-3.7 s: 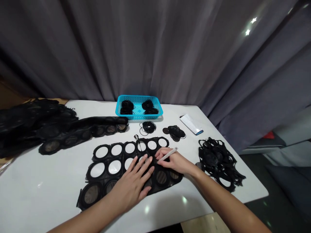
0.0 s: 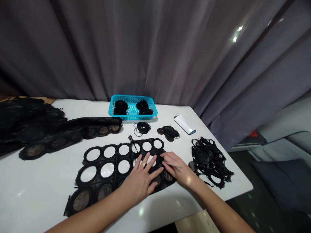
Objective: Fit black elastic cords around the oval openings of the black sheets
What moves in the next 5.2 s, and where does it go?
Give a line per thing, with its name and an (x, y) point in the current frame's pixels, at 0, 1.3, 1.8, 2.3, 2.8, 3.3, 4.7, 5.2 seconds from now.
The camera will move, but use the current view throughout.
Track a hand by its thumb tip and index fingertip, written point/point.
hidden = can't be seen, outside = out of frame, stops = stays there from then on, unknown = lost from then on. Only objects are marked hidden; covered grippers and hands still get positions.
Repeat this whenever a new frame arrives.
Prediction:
white pen-shaped tool: (172, 165) (185, 177) (188, 169) (171, 181) (166, 193) (155, 186) (161, 158) (139, 193)
black sheet with oval openings: (122, 172) (123, 172) (125, 174) (124, 174) (123, 174) (126, 176) (125, 177) (128, 177)
left hand: (154, 181)/(164, 168) (160, 201)/(171, 185) (153, 213)/(160, 189) (146, 213)/(156, 194) (145, 212)/(156, 194) (133, 226)/(141, 202) (124, 232)/(131, 206) (117, 231)/(124, 206)
right hand: (163, 164)/(159, 163) (172, 181)/(170, 183) (178, 166)/(173, 166) (159, 185)/(158, 188) (164, 179)/(159, 179) (144, 191)/(141, 195) (155, 158)/(155, 163) (126, 193)/(121, 196)

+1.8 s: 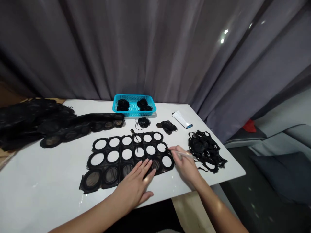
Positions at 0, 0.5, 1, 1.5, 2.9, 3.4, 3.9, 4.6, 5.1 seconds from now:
white pen-shaped tool: (182, 153) (167, 164) (163, 174) (154, 167) (159, 144) (140, 171) (136, 171) (148, 150) (120, 173)
black sheet with oval openings: (128, 159) (127, 160) (126, 160) (128, 162) (126, 162) (128, 163) (128, 163) (128, 163) (126, 166)
left hand: (153, 191)/(158, 171) (146, 192)/(155, 175) (146, 191)/(155, 175) (136, 201)/(142, 181) (128, 205)/(133, 183) (122, 203)/(127, 184) (120, 205)/(127, 187) (120, 207)/(127, 188) (104, 212)/(109, 192)
right hand: (173, 151)/(170, 152) (157, 168)/(156, 170) (162, 162)/(157, 163) (144, 171)/(141, 174) (153, 145)/(154, 150) (129, 171)/(125, 174) (126, 180)/(127, 184) (139, 151)/(137, 154) (109, 181)/(107, 185)

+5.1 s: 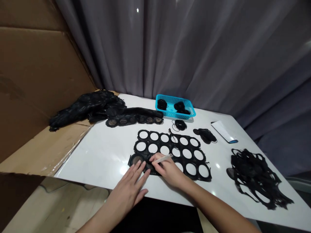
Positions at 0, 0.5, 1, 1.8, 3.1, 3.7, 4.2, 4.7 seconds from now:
white pen-shaped tool: (163, 159) (162, 160) (155, 180) (147, 158) (188, 134) (195, 148) (288, 167) (293, 166)
looped black cord: (172, 134) (172, 134) (172, 134) (172, 134) (172, 134) (172, 134) (170, 131) (175, 126)
left hand: (145, 185)/(151, 171) (144, 187)/(151, 173) (143, 186)/(151, 173) (134, 186)/(136, 172) (151, 153)/(151, 150) (172, 145)/(171, 148) (172, 127)/(171, 124) (178, 122)/(177, 120)
right hand: (153, 162)/(151, 165) (152, 165)/(153, 169) (154, 166)/(150, 168) (138, 164)/(136, 168) (174, 135)/(177, 140) (183, 149)/(178, 152) (262, 160)/(254, 161) (273, 159)/(268, 161)

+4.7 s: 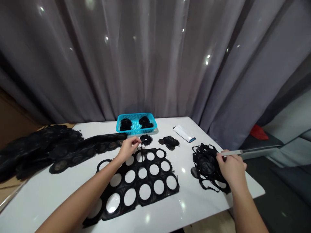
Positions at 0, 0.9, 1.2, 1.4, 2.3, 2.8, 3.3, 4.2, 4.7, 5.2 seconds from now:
white pen-shaped tool: (230, 153) (170, 149) (170, 150) (168, 157) (160, 153) (159, 165) (180, 159) (188, 152) (189, 182) (188, 191)
left hand: (142, 143)/(141, 141) (162, 179)/(165, 165) (161, 179)/(166, 165) (161, 179)/(165, 165) (155, 183)/(156, 169) (154, 183)/(156, 169) (160, 185)/(165, 172) (161, 186)/(166, 173) (163, 203)/(173, 190) (163, 203)/(174, 190)
right hand: (218, 152)/(218, 155) (162, 153)/(164, 155) (162, 153)/(165, 156) (161, 158)/(160, 159) (152, 158)/(153, 160) (155, 156)/(154, 157) (170, 162)/(170, 165) (183, 151)/(181, 152) (177, 184)/(177, 187) (176, 190)/(174, 193)

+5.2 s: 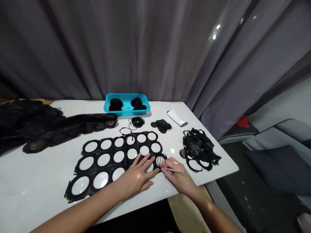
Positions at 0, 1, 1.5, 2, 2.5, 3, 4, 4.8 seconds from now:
white pen-shaped tool: (173, 170) (162, 169) (158, 186) (161, 144) (155, 153) (168, 126) (149, 132) (140, 141)
left hand: (150, 180)/(160, 170) (139, 192)/(147, 177) (138, 192)/(147, 178) (141, 186)/(146, 169) (140, 183)/(146, 168) (141, 185)/(146, 169) (132, 160)/(134, 152) (130, 165)/(133, 154)
right hand: (163, 170)/(161, 172) (151, 173)/(151, 177) (151, 177)/(145, 177) (152, 146)/(153, 150) (146, 156)/(147, 159) (161, 126)/(161, 130) (143, 132)/(144, 135) (132, 145)/(133, 146)

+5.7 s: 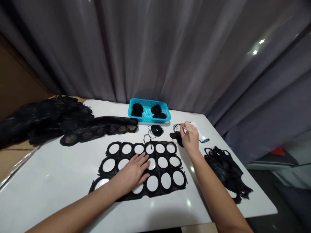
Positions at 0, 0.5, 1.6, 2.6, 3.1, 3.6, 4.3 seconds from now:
white pen-shaped tool: (186, 128) (177, 143) (165, 166) (181, 151) (169, 188) (169, 194) (171, 163)
black sheet with oval openings: (141, 168) (144, 173) (140, 171) (140, 173) (141, 174) (142, 175) (140, 178)
looped black cord: (148, 138) (154, 147) (148, 140) stops
left hand: (149, 173)/(151, 165) (161, 154)/(159, 134) (142, 186)/(150, 173) (143, 192)/(150, 178) (144, 216)/(153, 198) (144, 216)/(154, 199) (137, 220)/(144, 200)
right hand: (180, 128)/(179, 131) (161, 148)/(168, 149) (154, 170)/(158, 173) (169, 150)/(173, 155) (156, 192)/(161, 196) (155, 196)/(158, 202) (155, 167)/(159, 169)

